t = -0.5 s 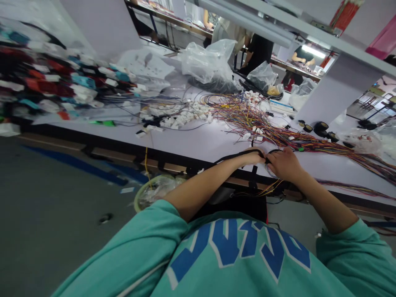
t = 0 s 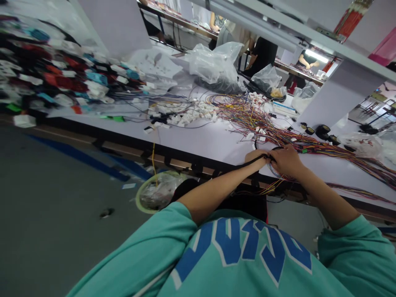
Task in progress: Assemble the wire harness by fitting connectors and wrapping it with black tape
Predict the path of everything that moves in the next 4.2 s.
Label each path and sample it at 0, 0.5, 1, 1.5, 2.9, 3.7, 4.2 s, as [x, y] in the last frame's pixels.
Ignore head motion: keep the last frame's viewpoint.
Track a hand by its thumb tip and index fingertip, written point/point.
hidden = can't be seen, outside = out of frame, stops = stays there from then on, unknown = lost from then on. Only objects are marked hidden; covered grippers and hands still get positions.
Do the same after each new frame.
black tape roll: [277, 155] [275, 149] [274, 149] [285, 129] [310, 158] stops
left hand: [269, 160]/[270, 160] [268, 160]/[267, 161] [270, 161]/[269, 161] [267, 163]/[266, 164] [226, 128]/[229, 125] [247, 110]/[252, 111] [266, 125]/[265, 134]
right hand: [272, 160]/[269, 155] [271, 156]/[269, 157] [270, 157]/[267, 156] [277, 133]/[273, 131] [277, 139]/[275, 138] [269, 146]/[266, 138] [275, 142]/[269, 136]

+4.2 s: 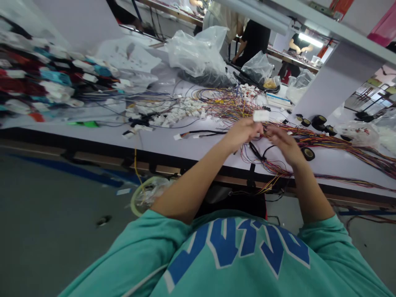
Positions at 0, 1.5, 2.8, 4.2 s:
wire harness with black-taped branches: [260, 155] [261, 155] [261, 151] [271, 152]
black tape roll: [308, 153] [305, 154] [277, 157] hidden
left hand: [259, 121]/[257, 130] [263, 138]/[261, 138] [270, 147]/[269, 152] unknown
right hand: [269, 138]/[262, 131] [303, 157]/[302, 150] [272, 157]/[268, 151] [277, 146]/[277, 138]

